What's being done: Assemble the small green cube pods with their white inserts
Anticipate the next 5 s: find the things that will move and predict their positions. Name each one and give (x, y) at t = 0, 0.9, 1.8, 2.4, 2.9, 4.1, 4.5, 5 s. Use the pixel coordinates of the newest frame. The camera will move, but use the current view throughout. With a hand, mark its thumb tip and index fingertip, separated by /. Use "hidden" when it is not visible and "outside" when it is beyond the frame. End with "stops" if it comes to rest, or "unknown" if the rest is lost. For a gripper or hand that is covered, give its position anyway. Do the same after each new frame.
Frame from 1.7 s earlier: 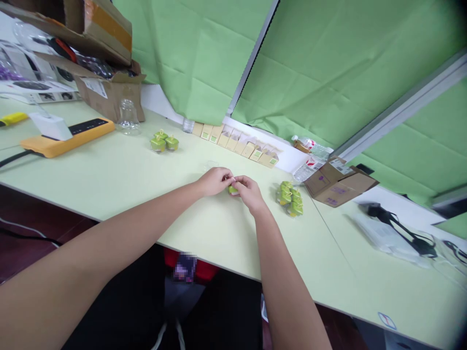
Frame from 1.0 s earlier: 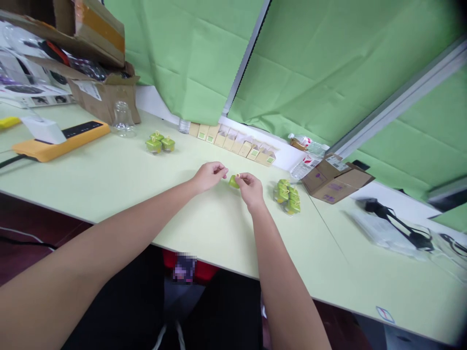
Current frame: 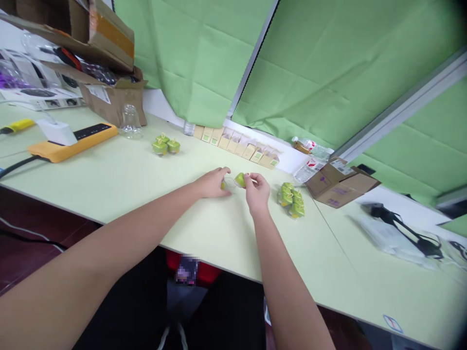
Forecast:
green pod lid: (241, 180) (236, 185) (232, 188) stops
clear pod cup: (228, 185) (231, 189) (233, 195) stops
left hand: (230, 194)/(230, 175) (236, 198)/(229, 190) (236, 192)/(235, 187) (235, 192)/(234, 187) (229, 164)/(212, 170) (218, 151)/(203, 162) (228, 169)/(212, 172) (221, 175)/(221, 164)
right hand: (247, 174)/(246, 177) (242, 180)/(241, 184) (234, 183)/(234, 185) stops

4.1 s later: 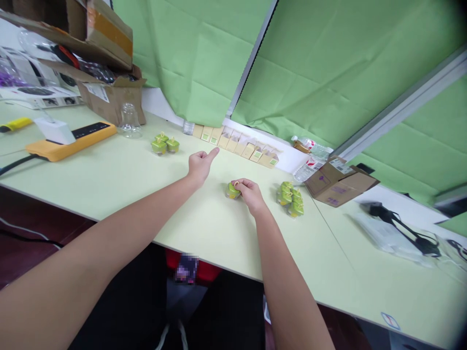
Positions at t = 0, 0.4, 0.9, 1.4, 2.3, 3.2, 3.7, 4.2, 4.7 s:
green pod lid: (233, 188) (233, 187) (233, 187) (233, 187) (233, 187) (232, 189) (237, 189) (272, 201) (283, 204)
clear pod cup: (233, 194) (233, 195) (233, 195) (233, 195) (232, 195) (231, 196) (237, 195) (270, 207) (281, 210)
left hand: (218, 149)/(202, 161) (227, 168)/(211, 171) (220, 173)/(221, 163) (215, 167)/(219, 163) (224, 163)/(225, 166) (231, 176)/(230, 170) (231, 172)/(217, 174) (223, 175)/(213, 177) (222, 176)/(216, 178)
right hand: (234, 185)/(232, 185) (234, 185)/(233, 185) (234, 185)/(233, 185) (234, 185)/(233, 185) (234, 185)/(233, 185) (234, 185)/(233, 185) (242, 184)/(239, 185) (276, 199)/(275, 197) (291, 205)/(288, 199)

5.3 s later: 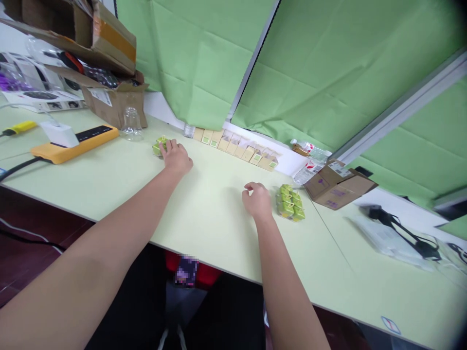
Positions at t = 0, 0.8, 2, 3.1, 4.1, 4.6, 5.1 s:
green pod lid: (173, 147) (238, 185) (245, 184) (234, 187) (233, 182) (233, 185) (225, 181)
left hand: (189, 158)/(182, 147) (236, 189)/(242, 188) (218, 179)/(223, 167) (234, 193)/(248, 187) (235, 193)/(241, 183) (231, 191)/(238, 182) (224, 189)/(232, 176)
right hand: (248, 192)/(244, 188) (238, 187)/(235, 182) (239, 184)/(242, 183) (234, 188)/(234, 189) (235, 187)/(237, 190) (242, 189)/(243, 193) (240, 181)/(240, 190)

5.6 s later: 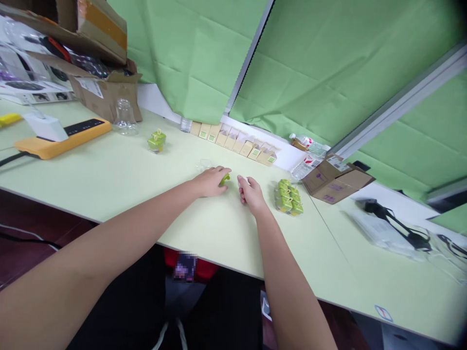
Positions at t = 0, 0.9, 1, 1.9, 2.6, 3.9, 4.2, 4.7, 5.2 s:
green pod lid: (225, 179) (228, 182) (228, 182) (226, 178) (227, 180) (228, 179) (227, 180) (232, 179) (238, 176)
white pod insert: (244, 181) (238, 179) (238, 179) (234, 176) (236, 179) (237, 180) (243, 182) (238, 186) hidden
left hand: (227, 187)/(232, 171) (234, 186)/(242, 180) (234, 186)/(241, 179) (233, 183)/(238, 175) (235, 185)/(239, 178) (234, 184)/(238, 173) (222, 184)/(228, 180) (228, 178)/(235, 180) (236, 179)/(240, 178)
right hand: (238, 178)/(241, 184) (234, 178)/(232, 177) (234, 178)/(233, 176) (247, 171)/(242, 175) (245, 172)/(240, 177) (239, 175)/(239, 180) (237, 184)/(241, 181) (239, 181)/(239, 177) (235, 178)/(236, 171)

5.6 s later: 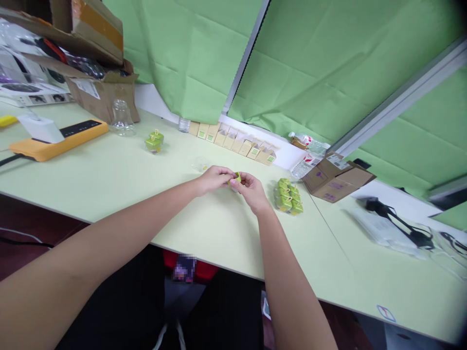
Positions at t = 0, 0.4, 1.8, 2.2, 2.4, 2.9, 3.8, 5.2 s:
green pod lid: (237, 178) (235, 181) (235, 180) (222, 184) (222, 185) (226, 182) (225, 183) hidden
left hand: (237, 178)/(236, 178) (233, 183)/(234, 182) (227, 165)/(222, 164) (228, 169)/(224, 167) (228, 172)/(225, 169) (227, 176)/(226, 174) (224, 191)/(227, 185) unknown
right hand: (232, 181)/(232, 177) (231, 183)/(230, 181) (231, 183)/(239, 182) (219, 191)/(225, 190) (218, 191)/(221, 188) (233, 188)/(230, 177) (243, 176)/(241, 175) (221, 176)/(218, 174)

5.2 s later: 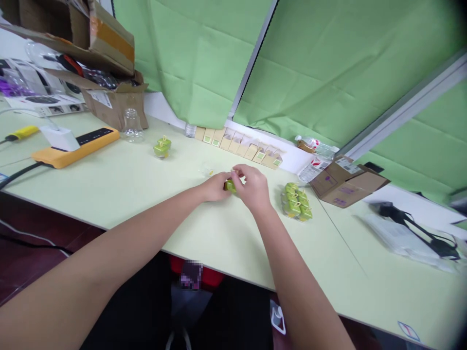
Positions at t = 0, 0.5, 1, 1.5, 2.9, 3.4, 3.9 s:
right hand: (229, 182)/(226, 180) (238, 184)/(234, 183) (239, 184)/(236, 183) (244, 179)/(241, 180) (241, 180)/(237, 179) stops

